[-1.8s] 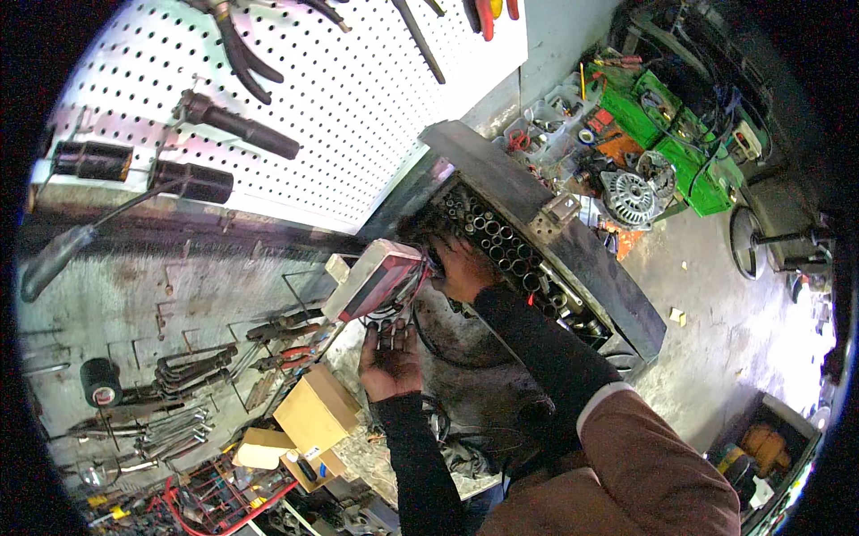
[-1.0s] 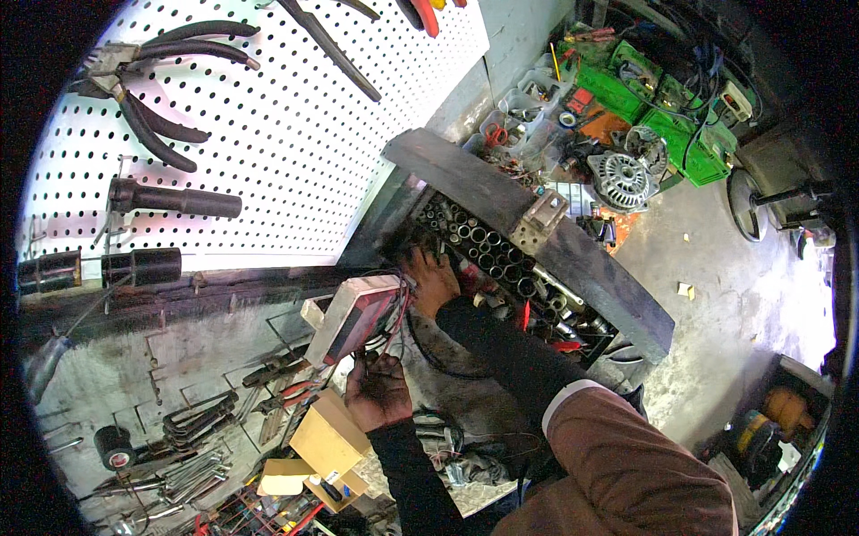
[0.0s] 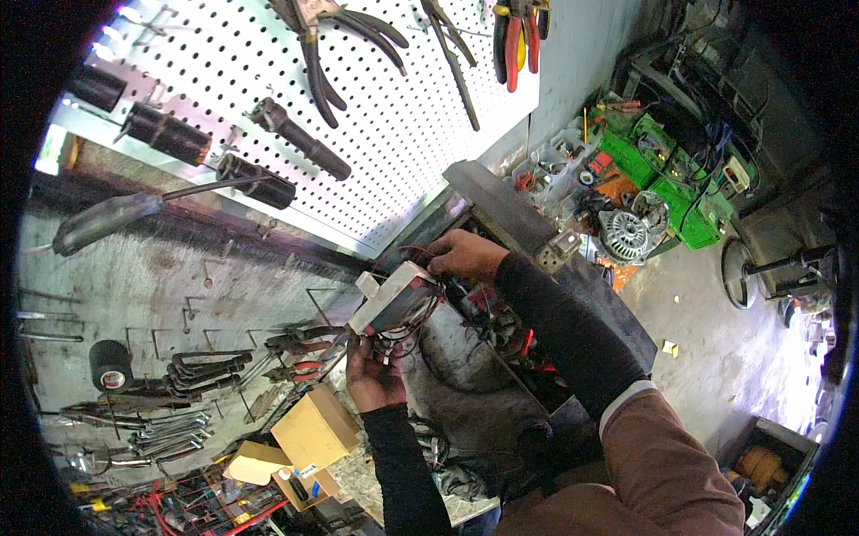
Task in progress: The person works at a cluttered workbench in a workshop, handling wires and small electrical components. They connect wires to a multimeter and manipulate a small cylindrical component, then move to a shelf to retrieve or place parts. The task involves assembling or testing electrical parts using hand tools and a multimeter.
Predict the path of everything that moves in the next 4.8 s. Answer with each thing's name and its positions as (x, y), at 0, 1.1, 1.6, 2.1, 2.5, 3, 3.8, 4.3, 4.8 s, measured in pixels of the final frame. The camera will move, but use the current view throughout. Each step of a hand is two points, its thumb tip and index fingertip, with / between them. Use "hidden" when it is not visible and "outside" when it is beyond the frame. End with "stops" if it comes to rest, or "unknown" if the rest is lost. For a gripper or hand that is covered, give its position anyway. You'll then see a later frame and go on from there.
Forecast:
test probe with red lead: hidden hidden hidden (540, 493) (528, 506) (504, 498) (473, 499) (466, 501) (464, 494)
test probe with black lead: hidden hidden hidden (531, 487) (521, 502) (502, 507) (470, 506) (460, 508) (460, 501)
left hand: (356, 344)/(354, 327) (441, 387)/(455, 366) (330, 353)/(315, 337) (534, 481)/(533, 466) (528, 493)/(532, 476) (507, 508)/(506, 495) (477, 512)/(479, 506) (461, 515)/(467, 506) (464, 505)/(470, 498)
right hand: (432, 270)/(432, 265) (528, 466)/(507, 441) (564, 466)/(556, 436) outside/(538, 533) (551, 533)/(539, 528) (524, 441)/(512, 411) (442, 312)/(421, 257) (419, 325)/(426, 282) (424, 315)/(429, 286)

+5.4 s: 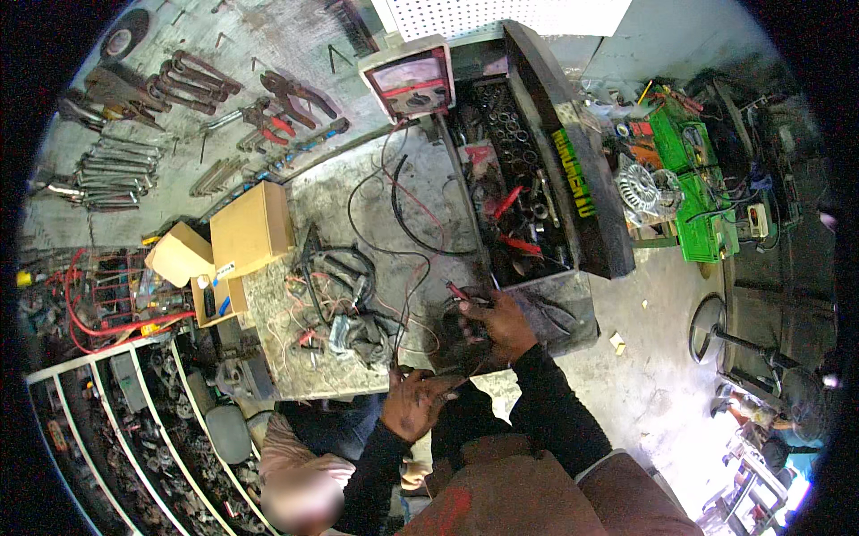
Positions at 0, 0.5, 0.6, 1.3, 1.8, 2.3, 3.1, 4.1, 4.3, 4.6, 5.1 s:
test probe with red lead: (467, 299) (508, 365) (547, 361) (492, 365) (491, 371) (498, 358) (496, 333) stops
test probe with black lead: (438, 385) (448, 362) (445, 363) (461, 362) (462, 357) (443, 358) (437, 347) stops
left hand: (444, 399)/(454, 376) (455, 365)/(450, 348) (455, 364)/(454, 351) (469, 362)/(469, 356) (473, 352)/(470, 348) (455, 352)/(444, 351) (444, 342)/(440, 340) (446, 340)/(441, 338) (447, 340)/(435, 332) (445, 342)/(444, 341) (444, 340)/(441, 340)
right hand: (462, 310)/(460, 304) (509, 373)/(509, 363) (549, 367)/(549, 355) (491, 371)/(491, 358) (493, 375)/(491, 362) (502, 368)/(496, 349) (497, 344)/(496, 328) (495, 341)/(498, 322) (498, 344)/(500, 331) (495, 348)/(494, 333) (495, 342)/(496, 326)

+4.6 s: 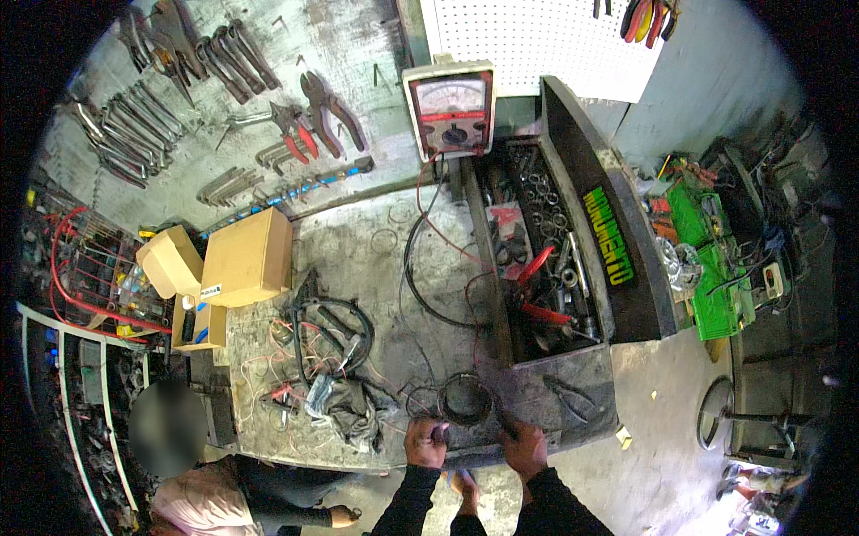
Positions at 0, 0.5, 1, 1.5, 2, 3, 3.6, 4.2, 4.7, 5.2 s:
test probe with red lead: (506, 423) (506, 419) (507, 421) (506, 419) (504, 395) (501, 390) (499, 393) (504, 403) (504, 419) (507, 417)
test probe with black lead: (439, 433) (435, 429) (435, 430) (436, 432) (436, 430) (445, 439) (462, 435) stops
left hand: (442, 424)/(441, 424) (441, 423)/(438, 422) (440, 424)/(438, 422) (442, 427)/(438, 425) (440, 425)/(437, 423) (450, 433)/(446, 429) (466, 433)/(466, 424) stops
right hand: (501, 436)/(501, 420) (502, 429)/(503, 411) (503, 426)/(503, 412) (503, 430)/(503, 415) (504, 402)/(501, 385) (502, 397)/(497, 382) (501, 400)/(496, 386) (507, 409)/(503, 392) (503, 427)/(500, 411) (504, 423)/(501, 406)

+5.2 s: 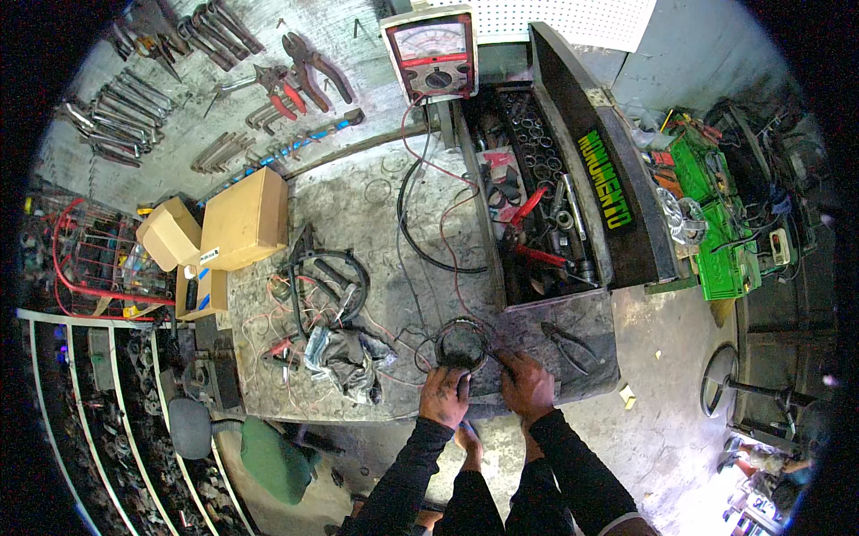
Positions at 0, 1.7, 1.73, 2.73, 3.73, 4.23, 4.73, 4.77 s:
test probe with red lead: (505, 366) (504, 371) (504, 370) (497, 348) (499, 344) (486, 311) stops
test probe with black lead: (462, 383) hidden hidden (454, 372) (457, 362) stops
right hand: (502, 373)/(499, 355) (503, 379)/(499, 357) (503, 377)/(499, 355) (495, 358)/(492, 342) (500, 351)/(496, 337) (497, 315)/(486, 304) stops

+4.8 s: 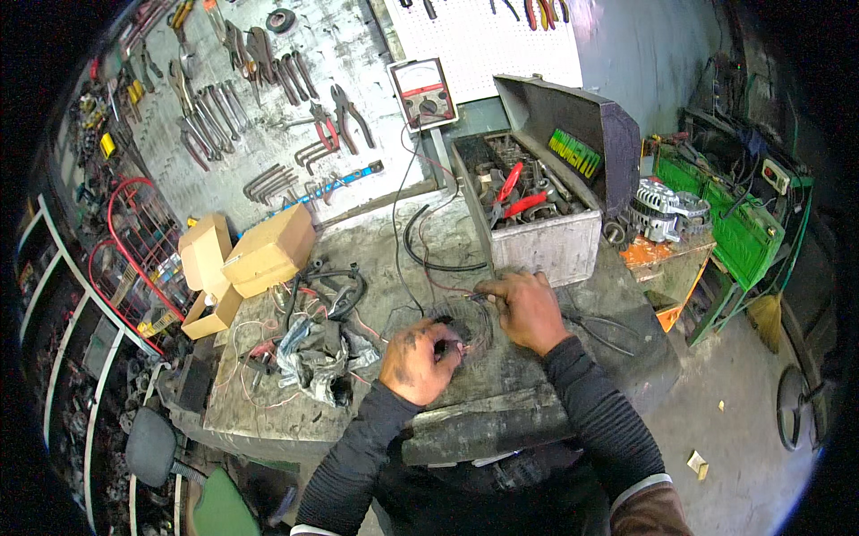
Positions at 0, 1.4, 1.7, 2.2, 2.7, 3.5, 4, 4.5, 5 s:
dark metal stator ring: (458, 328) (458, 328) (458, 328) (548, 314) hidden hidden hidden hidden hidden
test probe with red lead: (486, 297) (516, 317) (543, 345) hidden hidden hidden hidden hidden hidden
test probe with black lead: (450, 347) (379, 306) (403, 359) hidden hidden hidden hidden hidden hidden
left hand: (455, 348)/(452, 340) (385, 309)/(385, 298) (426, 360)/(400, 352) (523, 337)/(514, 351) outside unknown
right hand: (498, 298)/(483, 286) (523, 328)/(515, 302) (568, 374)/(545, 342) outside (550, 512)/(549, 496) unknown

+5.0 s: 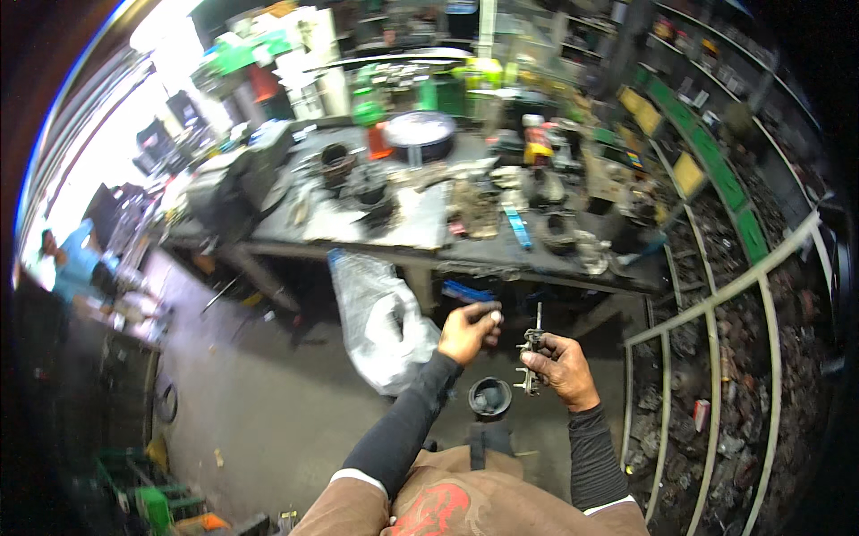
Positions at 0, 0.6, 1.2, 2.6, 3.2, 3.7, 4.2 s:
curved alternator rectifier plate: (533, 359) (210, 515) outside outside outside outside outside
left hand: (489, 318)/(491, 308) (211, 533)/(212, 526) outside outside outside outside outside
right hand: (519, 359)/(521, 357) (221, 512)/(217, 502) outside outside outside outside outside

